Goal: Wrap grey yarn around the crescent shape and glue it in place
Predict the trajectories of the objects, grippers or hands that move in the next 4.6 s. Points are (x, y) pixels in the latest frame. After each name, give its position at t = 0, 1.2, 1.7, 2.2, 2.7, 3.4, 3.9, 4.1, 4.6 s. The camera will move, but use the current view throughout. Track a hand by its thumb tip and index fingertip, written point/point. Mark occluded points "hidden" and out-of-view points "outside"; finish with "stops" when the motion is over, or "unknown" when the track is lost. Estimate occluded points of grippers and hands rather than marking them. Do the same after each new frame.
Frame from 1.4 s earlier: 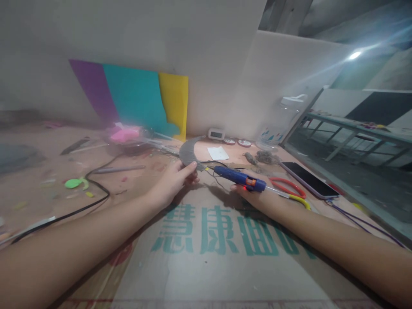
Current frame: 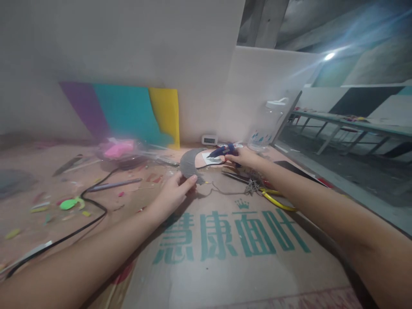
grey yarn-wrapped crescent: (187, 162) (190, 167) (193, 169) (193, 169) (195, 170) (195, 172) (196, 169) (195, 164) (198, 169)
left hand: (199, 176)/(194, 183) (199, 179)/(195, 186) (202, 181)/(198, 190) (201, 180)/(197, 189) (203, 182)/(198, 193) (203, 180)/(198, 191) (204, 181)/(198, 191) stops
right hand: (226, 158)/(232, 159) (215, 183)/(214, 186) (214, 182)/(213, 185) (220, 181)/(210, 176) (214, 187)/(212, 185) (217, 192)/(217, 192) (215, 191)/(217, 190) (217, 184)/(215, 181) (212, 189)/(212, 185)

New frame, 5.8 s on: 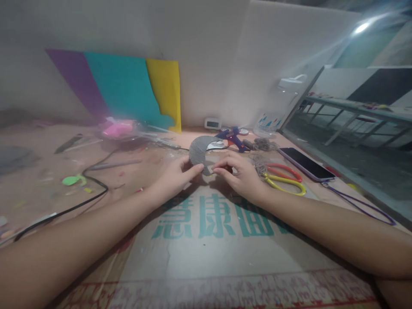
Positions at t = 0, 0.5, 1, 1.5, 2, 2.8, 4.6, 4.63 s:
grey yarn-wrapped crescent: (198, 151) (200, 149) (202, 150) (196, 149) (195, 150) (196, 152) (226, 190) (223, 189)
grey yarn strand: (213, 168) (210, 175) (211, 174) (216, 165) (211, 168) (212, 170) (242, 170) (239, 170)
right hand: (214, 168)/(215, 172) (210, 176)/(213, 176) (214, 175)/(214, 177) (217, 164)/(223, 173) (213, 170)/(210, 169) (219, 169)/(213, 170) (233, 144)/(238, 150) (229, 149)/(235, 154)

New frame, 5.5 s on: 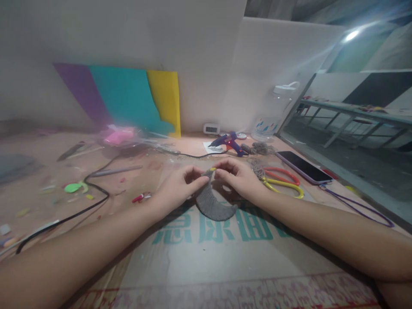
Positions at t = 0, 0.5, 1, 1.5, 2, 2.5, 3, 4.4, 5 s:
left hand: (209, 178)/(204, 179) (209, 178)/(201, 180) (206, 179)/(211, 168) (206, 179)/(207, 176) (208, 180)/(207, 179) (208, 181)/(207, 177) (206, 182)/(208, 176) (206, 181)/(205, 177) (208, 182)/(202, 186)
right hand: (216, 171)/(215, 169) (211, 180)/(210, 184) (210, 183)/(211, 191) (210, 184)/(209, 190) (210, 183)/(210, 188) (211, 183)/(211, 190) (210, 185)/(209, 191) (211, 183)/(210, 189) (212, 178)/(216, 187)

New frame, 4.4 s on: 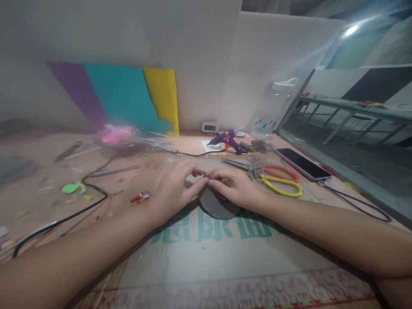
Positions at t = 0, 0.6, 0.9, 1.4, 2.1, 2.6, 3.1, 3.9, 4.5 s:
grey yarn-wrapped crescent: (210, 203) (211, 198) (201, 188) (196, 197) (196, 199) (193, 178) (193, 180) (194, 182) (187, 176)
blue hot glue gun: (225, 138) (225, 138) (225, 138) (225, 138) (225, 138) (225, 138) (225, 138) (227, 137) (245, 122)
grey yarn strand: (209, 179) (212, 176) (215, 167) (214, 175) (214, 176) (219, 169) (217, 181) stops
left hand: (205, 179)/(203, 176) (207, 180)/(201, 185) (201, 168)/(201, 171) (205, 174)/(204, 178) (204, 172)/(203, 179) (200, 166)/(198, 168) (203, 170)/(202, 175) (204, 174)/(203, 175) (189, 168)/(192, 167)
right hand: (209, 181)/(208, 188) (210, 177)/(214, 186) (212, 173)/(218, 182) (216, 168)/(217, 172) (215, 169)/(217, 174) (226, 153)/(218, 160) (237, 145)/(248, 154) (238, 150)/(235, 137) (241, 133)/(244, 139)

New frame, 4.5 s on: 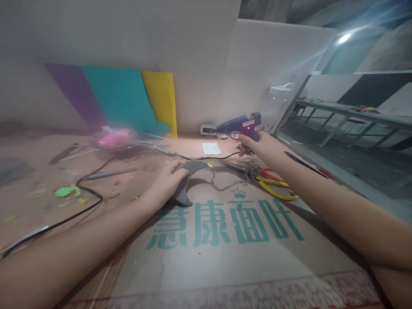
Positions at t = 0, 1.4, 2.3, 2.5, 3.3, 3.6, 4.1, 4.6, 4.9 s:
grey yarn-wrapped crescent: (185, 179) (183, 174) (183, 174) (184, 174) (184, 175) (184, 175) (185, 177) (193, 188) (193, 189)
blue hot glue gun: (242, 125) (233, 155) (235, 160) (235, 160) (235, 160) (235, 159) (240, 145) (236, 139) (229, 143)
left hand: (187, 171)/(189, 170) (189, 164)/(189, 168) (189, 164)/(188, 168) (188, 164)/(189, 168) (189, 164)/(189, 169) (190, 165)/(189, 170) (192, 164)/(190, 170) (201, 171)/(199, 168) (201, 172)/(199, 170)
right hand: (238, 135)/(241, 142) (231, 160)/(234, 166) (228, 165)/(231, 168) (228, 165)/(230, 167) (228, 164)/(230, 165) (228, 164)/(228, 164) (234, 149)/(236, 160) (237, 147)/(236, 148) (230, 149)/(229, 146)

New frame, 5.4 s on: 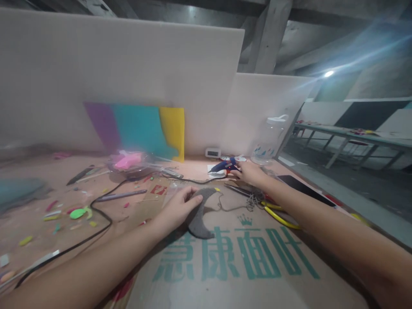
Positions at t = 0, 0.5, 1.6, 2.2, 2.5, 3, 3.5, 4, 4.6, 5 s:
grey yarn-wrapped crescent: (196, 210) (189, 219) (191, 224) (190, 239) (188, 247) (188, 240) (187, 243) (186, 247) stops
grey yarn strand: (225, 209) (225, 209) (212, 211) (215, 223) (218, 219) (223, 211) (221, 207) (216, 215) (218, 215) (217, 219)
left hand: (206, 197)/(202, 198) (200, 201)/(200, 194) (206, 199)/(204, 201) (210, 209)/(209, 213) (213, 219)/(214, 221) (213, 211)/(212, 216) (214, 214)/(213, 220) (216, 219)/(216, 221) (217, 222)/(218, 222) (219, 223)/(219, 224)
right hand: (231, 171)/(234, 170) (222, 191)/(219, 183) (215, 216)/(212, 201) (217, 229)/(219, 227) (222, 216)/(219, 215) (226, 205)/(213, 190) (222, 202)/(216, 201) (215, 214)/(219, 215) (216, 211)/(219, 214) (215, 216)/(217, 218)

